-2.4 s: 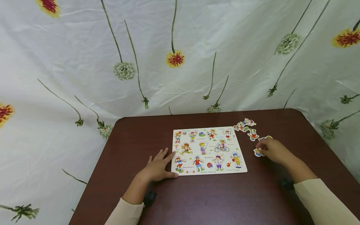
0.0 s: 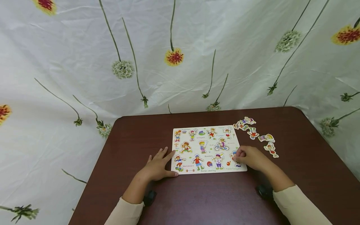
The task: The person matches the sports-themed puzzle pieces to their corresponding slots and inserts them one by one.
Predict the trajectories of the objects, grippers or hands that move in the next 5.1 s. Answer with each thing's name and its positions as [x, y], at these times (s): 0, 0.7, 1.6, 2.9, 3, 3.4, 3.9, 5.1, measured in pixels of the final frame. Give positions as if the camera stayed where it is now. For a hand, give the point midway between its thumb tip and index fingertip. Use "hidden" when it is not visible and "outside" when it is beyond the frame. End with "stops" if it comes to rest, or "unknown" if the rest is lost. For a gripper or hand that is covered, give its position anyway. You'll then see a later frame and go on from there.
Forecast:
red-shirted racket player piece: [271, 149] [271, 149] [271, 149] [271, 150] [271, 150] [268, 149] [255, 144] [230, 132]
right hand: [228, 158] [229, 157] [255, 142] [263, 150] [263, 150] [260, 150] [246, 145] [222, 132]

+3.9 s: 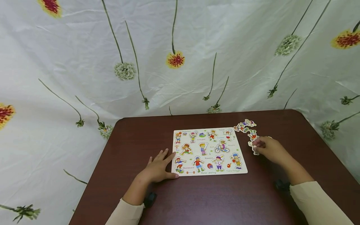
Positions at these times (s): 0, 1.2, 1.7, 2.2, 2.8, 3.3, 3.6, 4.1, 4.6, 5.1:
red-shirted racket player piece: [255, 146] [230, 134] stops
right hand: [246, 147] [222, 134] [220, 134] [220, 135] [221, 130] [234, 125] [243, 126] [257, 131] [257, 138] [258, 139]

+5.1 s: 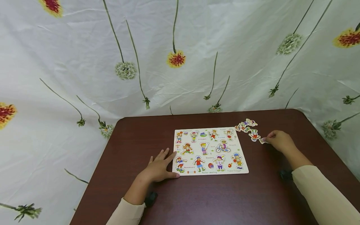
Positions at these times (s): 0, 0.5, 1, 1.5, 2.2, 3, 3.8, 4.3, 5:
purple-shirted golfer piece: [267, 139] [266, 138] [261, 137] [248, 136] [225, 142] [207, 147] stops
right hand: [259, 139] [258, 138] [253, 137] [240, 136] [217, 142] [199, 146] [196, 149] [196, 149] [206, 141]

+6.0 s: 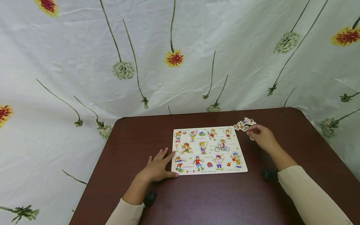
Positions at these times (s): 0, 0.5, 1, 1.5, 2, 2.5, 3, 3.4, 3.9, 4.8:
red and blue roller skater piece: [253, 134] [253, 133] [253, 134] [252, 134] [247, 134] [231, 140] [211, 147] [203, 153] stops
right hand: [239, 131] [245, 134] [245, 135] [246, 135] [240, 136] [224, 141] [205, 148] [197, 152] [195, 155] [195, 155]

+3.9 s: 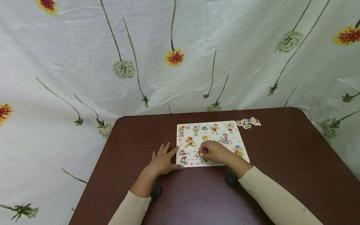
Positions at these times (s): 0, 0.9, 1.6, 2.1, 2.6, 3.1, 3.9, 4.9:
white and purple baseball player piece: [254, 121] [254, 121] [254, 121] [254, 121] [254, 121] [252, 121] [251, 121] [228, 141]
right hand: [195, 155] [195, 154] [215, 131] [235, 121] [245, 119] [245, 120] [245, 121] [221, 140]

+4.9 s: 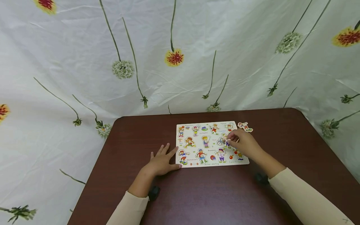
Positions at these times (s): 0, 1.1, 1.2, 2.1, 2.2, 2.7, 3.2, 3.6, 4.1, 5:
white and purple baseball player piece: [228, 141] [221, 154] stops
right hand: [221, 141] [212, 155] [212, 155] [212, 152] [212, 150] [225, 133] [236, 121] [235, 123] [236, 127] [232, 127]

